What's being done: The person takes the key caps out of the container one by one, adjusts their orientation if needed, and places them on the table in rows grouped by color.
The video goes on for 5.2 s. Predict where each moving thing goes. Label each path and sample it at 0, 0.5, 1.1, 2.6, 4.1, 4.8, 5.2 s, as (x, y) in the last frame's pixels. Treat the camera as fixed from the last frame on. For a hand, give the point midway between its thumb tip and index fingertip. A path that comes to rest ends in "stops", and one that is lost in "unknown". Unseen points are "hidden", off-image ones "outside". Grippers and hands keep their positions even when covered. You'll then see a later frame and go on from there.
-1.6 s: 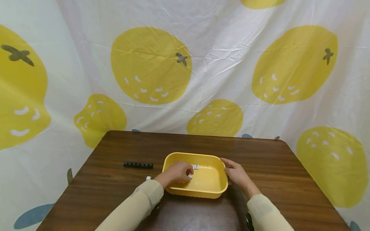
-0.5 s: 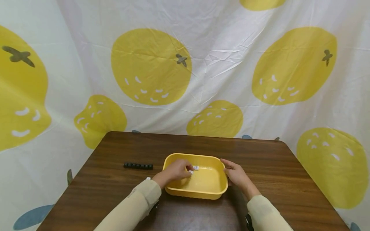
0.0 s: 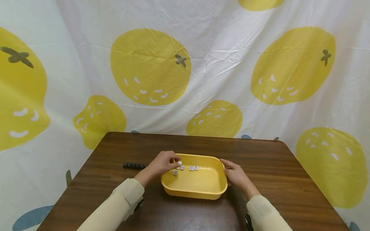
white key cap: (179, 163) (150, 165) (142, 179) stops
left hand: (183, 160) (156, 162) (148, 174) (164, 162) (193, 170) (194, 169) (194, 167)

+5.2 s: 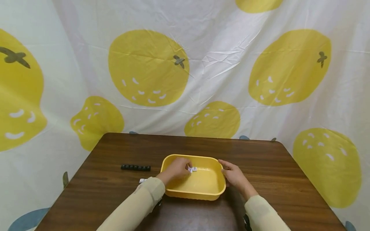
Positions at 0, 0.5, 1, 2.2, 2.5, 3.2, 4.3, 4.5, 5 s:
white key cap: (190, 170) hidden hidden (184, 165) (178, 162) (146, 165) (138, 180) stops
left hand: (192, 168) (194, 166) (193, 167) (187, 162) (182, 160) (152, 162) (143, 177) (144, 176) (151, 165)

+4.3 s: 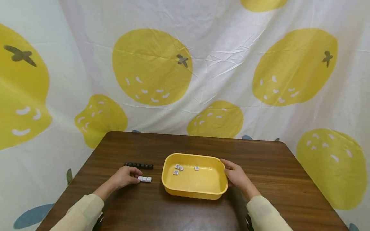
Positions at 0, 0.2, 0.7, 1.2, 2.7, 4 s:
left hand: (146, 175) (146, 174) (153, 164) (175, 159) (187, 166) (186, 159)

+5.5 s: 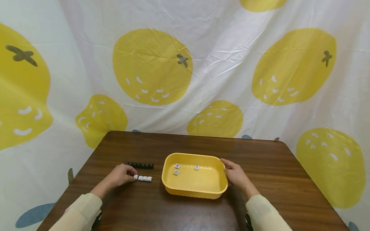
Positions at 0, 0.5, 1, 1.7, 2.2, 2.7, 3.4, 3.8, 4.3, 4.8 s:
left hand: (141, 174) (142, 174) (142, 173) (141, 174) (144, 169) (170, 155) (197, 163) (197, 169) stops

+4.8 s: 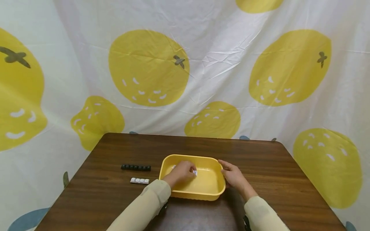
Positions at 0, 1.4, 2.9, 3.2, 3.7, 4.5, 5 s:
white key cap: (195, 173) (193, 174) (193, 176) (194, 175) (193, 172) (181, 164) (149, 164)
left hand: (196, 171) (195, 172) (195, 172) (195, 173) (195, 170) (184, 162) (155, 161)

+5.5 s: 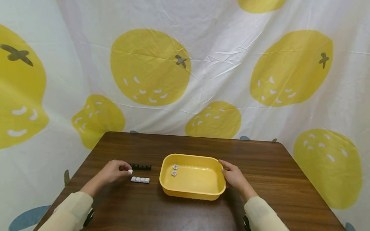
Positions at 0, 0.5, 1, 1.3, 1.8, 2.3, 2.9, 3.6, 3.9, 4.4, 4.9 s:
white key cap: (130, 171) (129, 177) stops
left hand: (137, 168) (135, 174) (135, 175) (135, 175) (139, 167) (169, 159) (178, 167) (182, 164) (182, 165) (177, 167) (177, 169)

